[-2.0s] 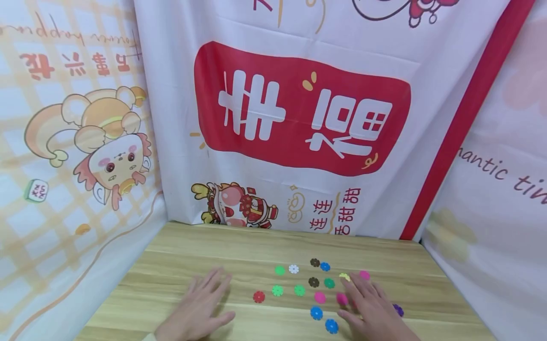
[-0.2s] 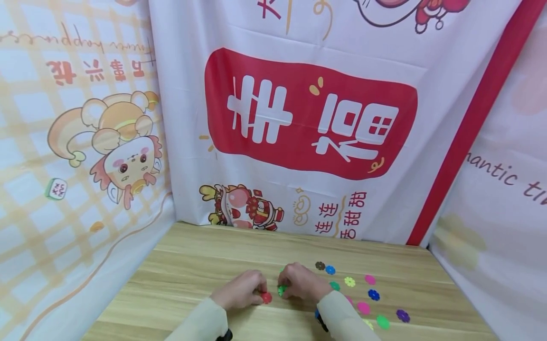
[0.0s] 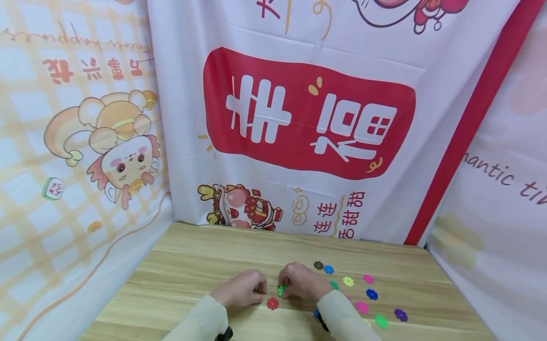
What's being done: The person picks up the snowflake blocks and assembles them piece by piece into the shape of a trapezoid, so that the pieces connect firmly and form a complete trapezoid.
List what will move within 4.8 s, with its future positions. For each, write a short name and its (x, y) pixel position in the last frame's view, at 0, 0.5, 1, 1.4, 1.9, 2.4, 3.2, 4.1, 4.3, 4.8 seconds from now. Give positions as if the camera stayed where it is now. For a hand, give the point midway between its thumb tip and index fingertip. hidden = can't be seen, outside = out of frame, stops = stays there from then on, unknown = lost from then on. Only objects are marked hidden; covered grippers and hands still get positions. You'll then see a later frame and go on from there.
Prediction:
red snowflake block: (273, 304) (274, 303) (275, 306) (279, 300) (281, 287) (282, 290) (282, 292) (291, 308) stops
light green snowflake block: (281, 291) (288, 293) (299, 293) (302, 293) (297, 292) (294, 290) (294, 291) (298, 298) (297, 300) (293, 298)
left hand: (261, 295) (269, 304) (270, 304) (273, 300) (277, 289) (278, 291) (281, 292) (286, 292) (290, 294) (286, 296)
right hand: (277, 292) (284, 292) (296, 291) (299, 291) (296, 290) (293, 288) (292, 289) (296, 296) (296, 297) (305, 297)

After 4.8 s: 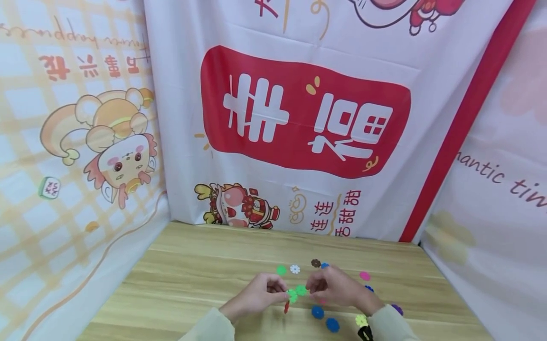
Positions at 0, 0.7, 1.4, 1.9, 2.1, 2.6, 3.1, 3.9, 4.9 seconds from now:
red snowflake block: (287, 306) (282, 306) (285, 306) (284, 306) (284, 306) (283, 306) (281, 305) hidden (274, 309)
light green snowflake block: (292, 296) (287, 294) (288, 295) (288, 294) (288, 293) (288, 294) (287, 295) (282, 308) (272, 299)
blue snowflake block: (318, 312) (317, 312) (311, 295) (302, 284) (298, 286) (295, 289) (291, 290) (289, 293) (278, 288)
left hand: (285, 293) (280, 292) (281, 292) (281, 291) (281, 291) (281, 291) (280, 291) (286, 293) (274, 285)
right hand: (304, 294) (310, 312) (308, 293) (299, 283) (297, 286) (292, 289) (289, 288) (289, 293) (294, 291)

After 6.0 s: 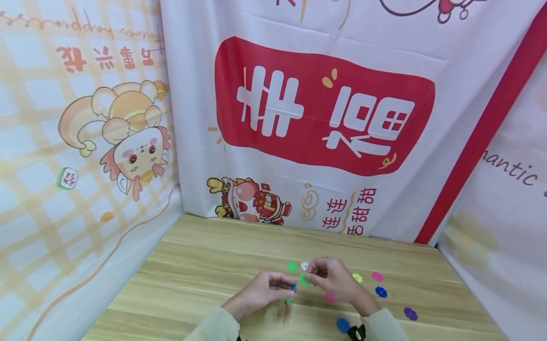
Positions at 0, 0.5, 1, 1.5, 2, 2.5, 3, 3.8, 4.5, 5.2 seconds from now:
blue snowflake block: (293, 288) (294, 289) (293, 288) (292, 299) (287, 298) stops
light green snowflake block: (305, 279) (300, 282) (297, 282) (298, 291) (294, 291) (293, 288) stops
light green snowflake block: (292, 267) (292, 267) (292, 267) (292, 267) (292, 267) (291, 266) (296, 272) (300, 273) (298, 278) (297, 281)
right hand: (302, 277) (298, 279) (295, 278) (295, 286) (294, 268) (285, 266) (292, 270) (298, 271) (294, 277) (295, 280)

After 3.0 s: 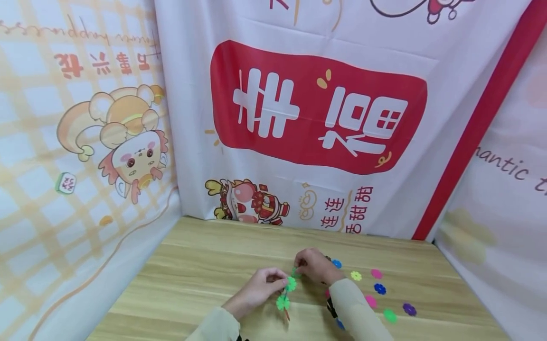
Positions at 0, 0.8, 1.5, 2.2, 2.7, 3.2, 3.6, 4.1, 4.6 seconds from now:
light green snowflake block: (295, 271) (299, 271) (297, 277) (295, 280) (293, 283) stops
right hand: (291, 269) (297, 270) (293, 276) (293, 278) (291, 281) (303, 263) (298, 263) (302, 267) (299, 268)

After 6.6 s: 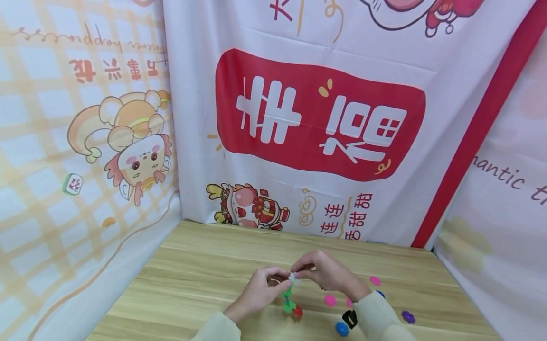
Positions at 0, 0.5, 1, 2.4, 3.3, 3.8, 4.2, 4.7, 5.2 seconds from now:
red snowflake block: (297, 313) (297, 317) (297, 318) (298, 321) (299, 324) (303, 324) (302, 328) (296, 319) (297, 315)
light green snowflake block: (289, 307) (288, 312) (288, 313) (289, 316) (288, 319) (293, 321) (291, 322) (287, 316) (287, 313)
blue snowflake block: (287, 300) (286, 306) (285, 306) (286, 307) (286, 310) (288, 312) (288, 313) (283, 310) (284, 308)
light green snowflake block: (287, 294) (283, 297) (282, 297) (283, 298) (282, 300) (284, 302) (283, 303) stops
white snowflake block: (292, 278) (290, 280) (289, 279) (290, 281) (290, 282) (289, 282) (290, 284) (282, 283) (281, 282)
brown snowflake block: (324, 285) (324, 285) (324, 285) (314, 277) (299, 278) (298, 279) (296, 281) (290, 280) (289, 278)
right hand: (289, 275) (296, 274) (318, 280) (312, 276) (298, 277) (295, 278) (293, 279) (291, 281) (318, 287)

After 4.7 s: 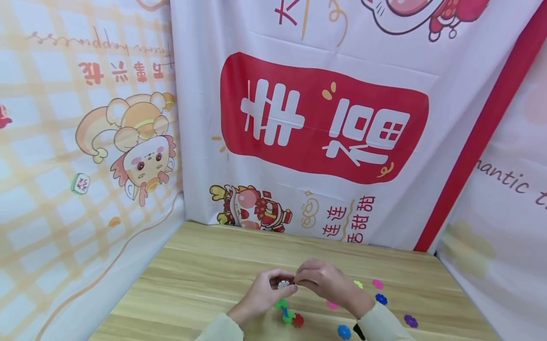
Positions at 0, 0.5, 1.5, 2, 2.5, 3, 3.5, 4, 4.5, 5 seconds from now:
pink snowflake block: (332, 305) (332, 305) (331, 303) (315, 277) (307, 274) (302, 279) (298, 279) stops
right hand: (293, 282) (321, 289) (324, 301) (310, 275) (303, 272) (295, 276) (293, 274) (301, 275) (330, 305) (337, 330)

